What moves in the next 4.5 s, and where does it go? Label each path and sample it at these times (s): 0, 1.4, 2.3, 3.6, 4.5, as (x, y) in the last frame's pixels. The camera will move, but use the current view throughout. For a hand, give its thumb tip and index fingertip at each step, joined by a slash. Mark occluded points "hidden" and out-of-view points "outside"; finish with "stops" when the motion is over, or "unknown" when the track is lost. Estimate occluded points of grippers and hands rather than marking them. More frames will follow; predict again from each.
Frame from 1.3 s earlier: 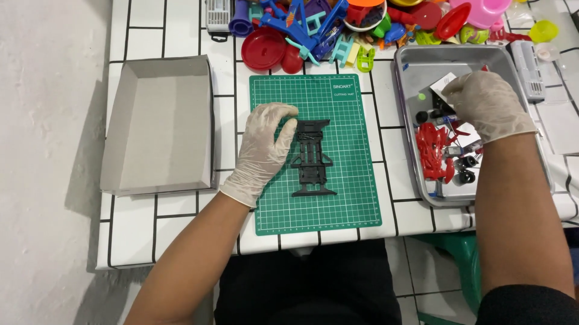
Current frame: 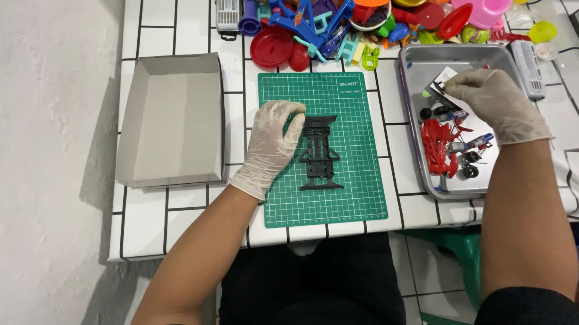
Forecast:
small black bumper piece: (441, 94) (323, 105) (320, 118) (318, 122) (317, 122)
left hand: (303, 117)/(305, 111) (317, 115)/(317, 96) (310, 116)/(315, 112) (311, 129)/(312, 127) (309, 130)/(312, 127)
right hand: (449, 89)/(444, 88) (346, 101)/(336, 98) (330, 116)/(327, 114) (327, 130)/(325, 124) (327, 131)/(323, 125)

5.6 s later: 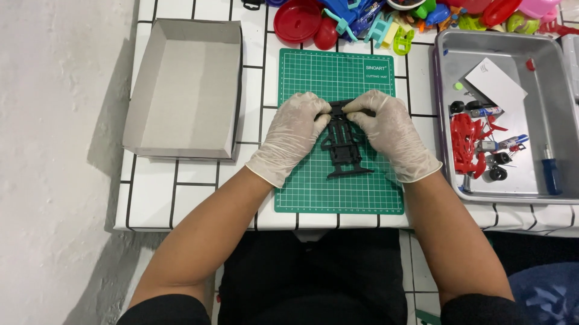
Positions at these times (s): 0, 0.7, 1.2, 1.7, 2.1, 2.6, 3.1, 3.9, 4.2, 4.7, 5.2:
black toy car chassis: (343, 139) (337, 134) (339, 113) (340, 117) (339, 121) (339, 118) (339, 123) (343, 125) (338, 124) (334, 117) (341, 120)
small black bumper piece: (338, 106) (339, 100) (343, 77) (349, 89) (348, 88) (341, 79) stops
left hand: (329, 115)/(329, 115) (327, 108)/(330, 97) (327, 92)/(307, 56) (339, 101)/(333, 97) (338, 100)/(332, 103) (334, 94)/(332, 98) (339, 100)/(336, 104) (344, 101)/(338, 104) (341, 98)/(335, 104) (343, 89)/(336, 90) (347, 92)/(342, 92)
right hand: (348, 117)/(345, 109) (346, 115)/(346, 101) (362, 90)/(365, 82) (354, 108)/(356, 103) (352, 106)/(354, 105) (369, 91)/(370, 75) (342, 106)/(353, 82) (344, 98)/(349, 84) (350, 93)/(351, 83) stops

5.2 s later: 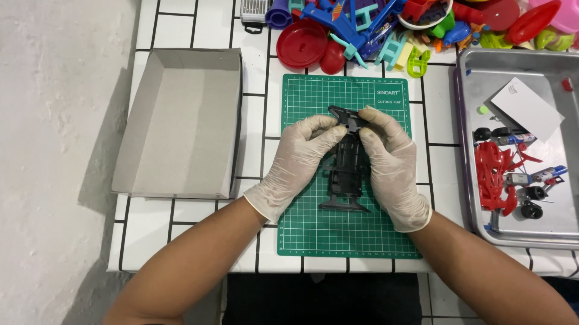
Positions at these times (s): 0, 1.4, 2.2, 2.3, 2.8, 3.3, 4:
small black bumper piece: (349, 116) (346, 117) (344, 112) (344, 112) (347, 117) (346, 126) (345, 129)
left hand: (356, 128)/(350, 127) (345, 125)/(341, 130) (338, 123)/(337, 127) (338, 122)/(336, 127) (336, 124)/(325, 123) (339, 138)/(343, 120) (336, 140)/(342, 131)
right hand: (358, 130)/(360, 113) (355, 135)/(355, 113) (366, 130)/(370, 115) (361, 132)/(366, 117) (358, 136)/(363, 122) (354, 141)/(355, 129) (347, 150)/(345, 132)

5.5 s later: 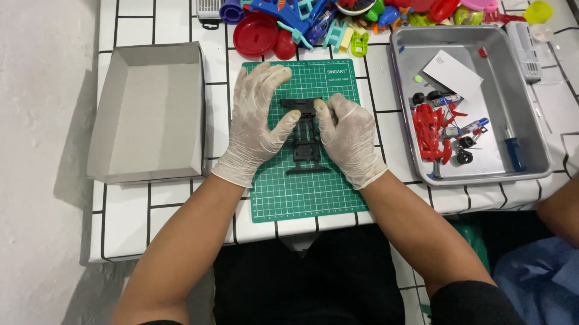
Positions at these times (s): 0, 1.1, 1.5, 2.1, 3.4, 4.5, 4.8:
left hand: (302, 114)/(291, 71) (291, 111)/(278, 125) (298, 110)/(293, 77) (290, 104)/(286, 75) (310, 115)/(311, 106) (306, 117)/(304, 112) (306, 118)/(304, 115)
right hand: (318, 103)/(328, 118) (350, 100)/(345, 88) (449, 80)/(442, 80) (430, 85)/(432, 86) (313, 113)/(312, 121) (303, 122)/(303, 116) (306, 122)/(306, 116)

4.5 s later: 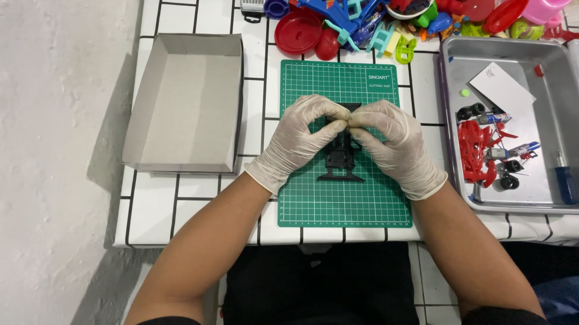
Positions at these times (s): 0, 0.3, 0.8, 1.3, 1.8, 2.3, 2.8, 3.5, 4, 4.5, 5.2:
tiny metal contact clip: (348, 123) (348, 123) (334, 145) (334, 148) hidden hidden hidden hidden hidden (331, 153) (331, 153)
left hand: (351, 122)/(350, 117) (351, 123)/(350, 120) (324, 98)/(329, 84) (334, 113)/(336, 89) (335, 114)/(339, 92) (334, 112)/(338, 94) (333, 114)/(336, 92) (331, 113)/(332, 96) (331, 112)/(332, 95) (332, 111)/(333, 91) (332, 101)/(330, 88)
right hand: (346, 127)/(346, 121) (348, 127)/(349, 121) (339, 151)/(339, 147) (338, 154)/(342, 150) (335, 152)/(340, 151) (336, 151)/(339, 148) (338, 146)/(340, 143) (333, 150)/(333, 139) (334, 149)/(332, 136) (352, 136)/(343, 129) (497, 160)/(498, 126)

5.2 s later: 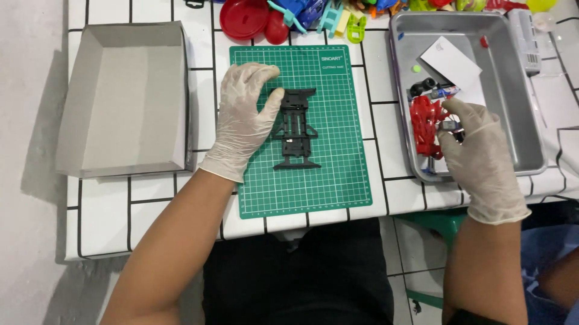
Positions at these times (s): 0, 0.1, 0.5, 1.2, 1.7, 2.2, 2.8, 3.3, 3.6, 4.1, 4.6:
red toy car body shell: (427, 126) (427, 126) (431, 126) (452, 89) (437, 80) (432, 80) stops
small silver motor: (448, 125) (448, 125) (448, 125) (448, 125) (448, 125) (448, 125) (448, 125) (448, 125) (448, 128) (430, 104) hidden
left hand: (280, 88)/(277, 74) (281, 87)/(278, 73) (280, 90)/(280, 80) (278, 92)/(281, 84) (279, 92)/(281, 88) (279, 93)/(281, 90) (277, 92)/(280, 92) (276, 91)/(279, 93) (278, 92)/(279, 94) (289, 95)/(285, 89) (309, 116)/(309, 93)
right hand: (445, 133)/(444, 100) (435, 140)/(439, 96) (429, 133)/(442, 85) (483, 72)/(487, 64) (462, 77)/(470, 80) (447, 115)/(437, 115) (465, 117)/(453, 121) (451, 118)/(451, 128) (457, 111)/(456, 126) (445, 98)/(432, 104) (307, 111)/(311, 116)

